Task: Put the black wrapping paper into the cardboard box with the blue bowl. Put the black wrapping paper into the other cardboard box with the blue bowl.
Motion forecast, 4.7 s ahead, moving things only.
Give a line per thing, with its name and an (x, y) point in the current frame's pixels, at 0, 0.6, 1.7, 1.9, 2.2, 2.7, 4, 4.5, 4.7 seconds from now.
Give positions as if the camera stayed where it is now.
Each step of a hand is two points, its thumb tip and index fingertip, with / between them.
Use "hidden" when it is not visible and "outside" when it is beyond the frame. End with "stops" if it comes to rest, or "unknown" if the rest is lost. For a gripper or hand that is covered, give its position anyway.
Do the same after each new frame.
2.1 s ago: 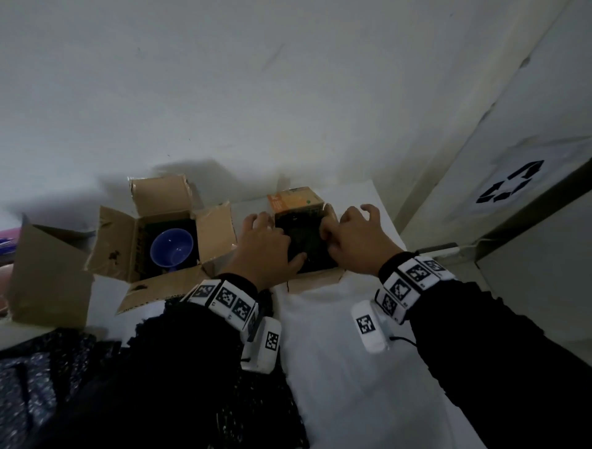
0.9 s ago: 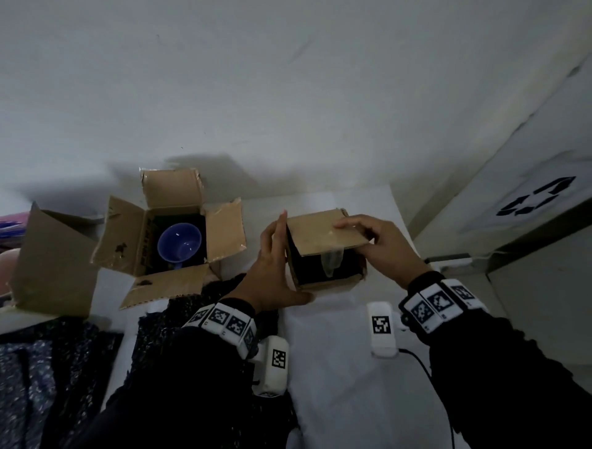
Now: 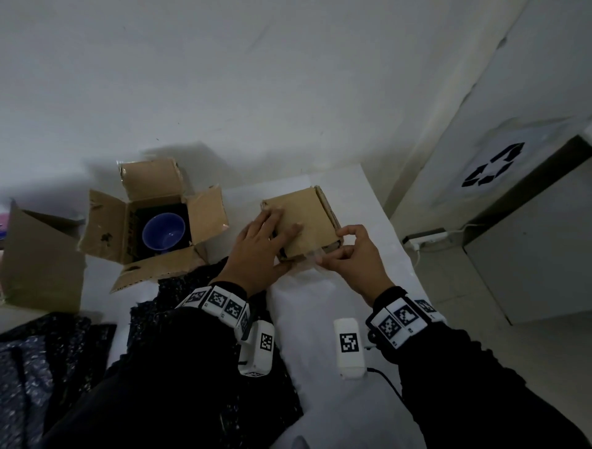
black bubble wrap sheet: (204, 338) (204, 338) (204, 338) (195, 397) (180, 395) (181, 388) (133, 184) (139, 221) (134, 218)
left hand: (297, 258)/(298, 221) (317, 261)/(300, 232) (194, 294)/(191, 289) (179, 361)/(155, 361) (159, 393)/(151, 353) (171, 364)/(168, 354) (126, 248)/(106, 222) (124, 249)/(108, 215) (124, 250)/(108, 214)
right hand: (316, 259)/(336, 236) (316, 265)/(342, 248) (256, 277)/(250, 272) (212, 350)/(218, 327) (192, 362)/(212, 332) (185, 365)/(200, 322) (153, 193)/(140, 179) (149, 229)/(144, 214) (143, 212)/(141, 211)

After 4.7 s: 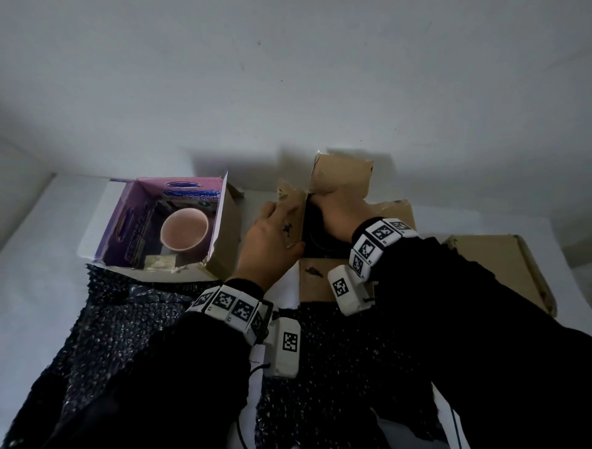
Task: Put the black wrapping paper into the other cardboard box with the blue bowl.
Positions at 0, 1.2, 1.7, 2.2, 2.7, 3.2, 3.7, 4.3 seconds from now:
black bubble wrap sheet: hidden hidden (348, 401) (349, 410) (363, 375) (352, 358) (335, 345) (404, 250)
left hand: (302, 246)/(297, 205) (303, 243)/(298, 211) (330, 331)/(330, 323) (324, 395)/(320, 377) (311, 367)/(306, 346) (355, 353)/(325, 284) (338, 317)/(323, 291) (334, 249)/(340, 239)
right hand: (320, 209)/(313, 206) (321, 216)/(324, 208) (384, 319)/(383, 321) (370, 393)/(371, 390) (422, 333)/(411, 336) (382, 320)/(383, 317) (346, 350)/(358, 319) (409, 231)/(419, 205)

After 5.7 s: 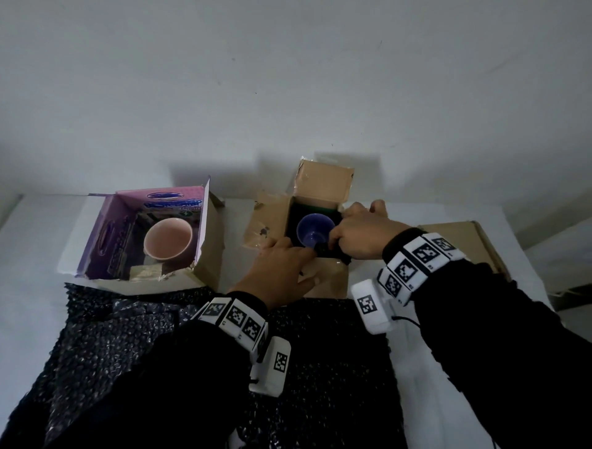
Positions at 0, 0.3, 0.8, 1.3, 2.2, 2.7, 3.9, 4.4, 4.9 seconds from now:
four-flap cardboard box with blue bowl: (314, 229) (314, 229) (318, 230) (319, 234) (321, 248) (321, 248) (314, 232) stops
black bubble wrap sheet: (333, 366) (333, 366) (333, 366) (333, 366) (338, 305) (334, 269) (300, 240) (303, 246) (297, 250)
left hand: (319, 276)/(312, 258) (318, 275)/(316, 253) (318, 277)/(313, 262) (319, 275)/(317, 254) (314, 330)/(307, 328) (326, 290)/(341, 285) (294, 277)/(285, 234) (292, 274)/(285, 236) (292, 274)/(285, 239)
right hand: (344, 242)/(333, 254) (323, 244)/(328, 239) (320, 261)/(337, 272) (323, 264)/(332, 264) (371, 321)/(380, 304) (346, 342)/(336, 321) (305, 247)/(301, 243) (296, 245)/(295, 248) (287, 236)/(304, 264)

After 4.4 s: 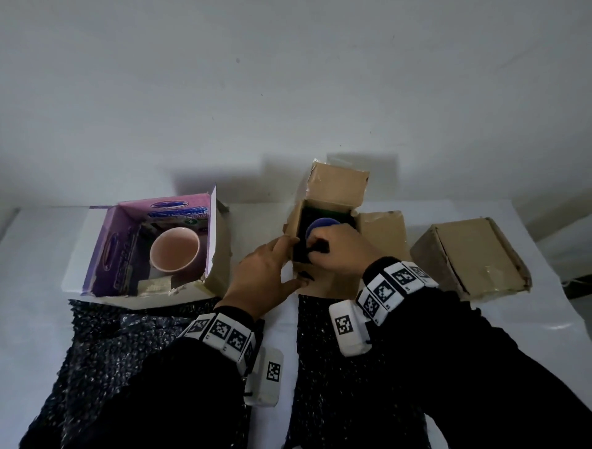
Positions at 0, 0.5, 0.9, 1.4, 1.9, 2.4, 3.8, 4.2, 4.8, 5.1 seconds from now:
black bubble wrap sheet: (347, 380) (347, 380) (347, 380) (338, 363) (334, 361) (373, 288) (337, 208) (323, 230) stops
left hand: (305, 281)/(295, 242) (305, 281)/(296, 245) (308, 286)/(297, 242) (332, 364)/(335, 334) (357, 400)/(343, 364) (334, 392)/(330, 348) (353, 253)/(343, 222) (353, 250)/(333, 224) (348, 251)/(328, 236) (347, 251)/(327, 234)
right hand: (309, 251)/(307, 254) (299, 242)/(317, 270) (335, 264)/(334, 262) (355, 398)/(364, 358) (374, 425)/(369, 389) (435, 312)/(430, 301) (353, 212)/(357, 198) (345, 210)/(342, 215) (350, 220)/(343, 204) (352, 215)/(350, 213)

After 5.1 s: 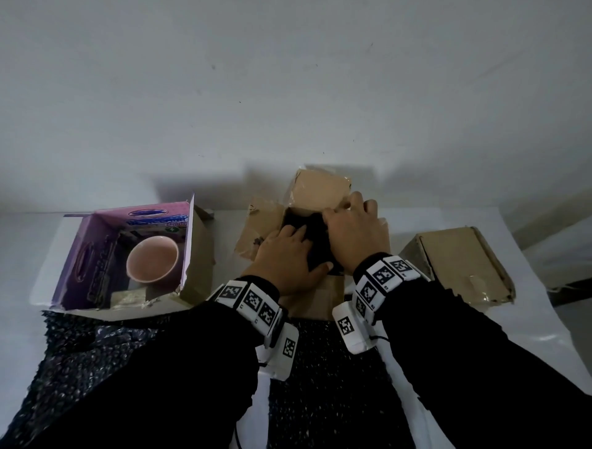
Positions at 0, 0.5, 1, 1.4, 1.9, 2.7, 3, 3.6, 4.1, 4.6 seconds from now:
four-flap cardboard box with blue bowl: (312, 242) (314, 243) (312, 242) (313, 245) (312, 244) (314, 246) (313, 252) (328, 306) stops
black bubble wrap sheet: (316, 236) (318, 235) (313, 231) (312, 228) (314, 225) (330, 248) (330, 251) hidden hidden hidden
black bubble wrap sheet: (333, 385) (333, 385) (333, 385) (333, 385) (333, 385) (333, 385) (333, 385) (325, 392) (335, 364) (330, 281)
left hand: (329, 261)/(311, 243) (330, 263)/(313, 246) (329, 263)/(315, 241) (329, 268)/(307, 253) (328, 265)/(309, 250) (318, 277)/(306, 237) (319, 281)/(304, 243) (298, 361)/(282, 330) (326, 403)/(301, 333) (307, 325)/(284, 324)
right hand: (335, 224)/(333, 222) (336, 215)/(330, 220) (315, 241)/(333, 218) (317, 232)/(331, 225) (330, 237)/(333, 229) (332, 261)/(339, 242) (333, 263)/(333, 253) (356, 375)/(370, 360) (361, 398)/(354, 385) (384, 321)/(400, 310)

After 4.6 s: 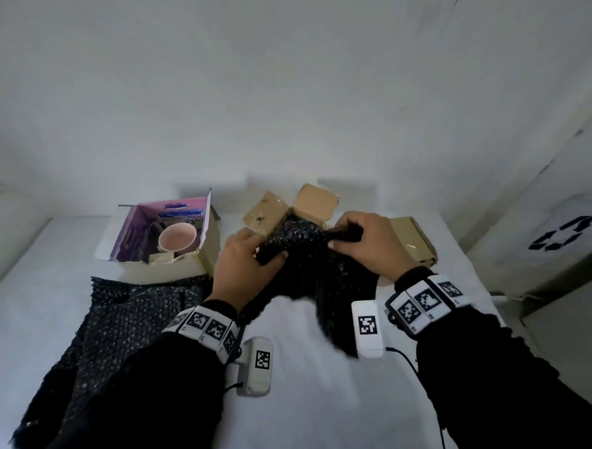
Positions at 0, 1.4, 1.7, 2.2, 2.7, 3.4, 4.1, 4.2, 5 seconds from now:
four-flap cardboard box with blue bowl: (296, 224) (293, 236) (293, 236) (292, 238) (296, 244) stops
black bubble wrap sheet: (310, 264) (304, 207) (299, 207) (301, 211) (299, 218) (288, 233) (288, 236) (289, 236) (284, 240)
left hand: (283, 252)/(269, 253) (286, 240)/(289, 245) (298, 248)/(293, 253) (288, 249)/(294, 249) (289, 252)/(278, 226) (295, 250)/(286, 228) (298, 252)/(289, 226) (297, 251)/(289, 228) (295, 254)/(284, 231)
right hand: (329, 243)/(337, 235) (314, 242)/(309, 230) (312, 235)/(311, 226) (306, 232)/(311, 233) (316, 233)/(312, 232) (295, 231)/(294, 228) (296, 227)/(299, 233) (297, 226)/(300, 233) (286, 233)/(292, 233)

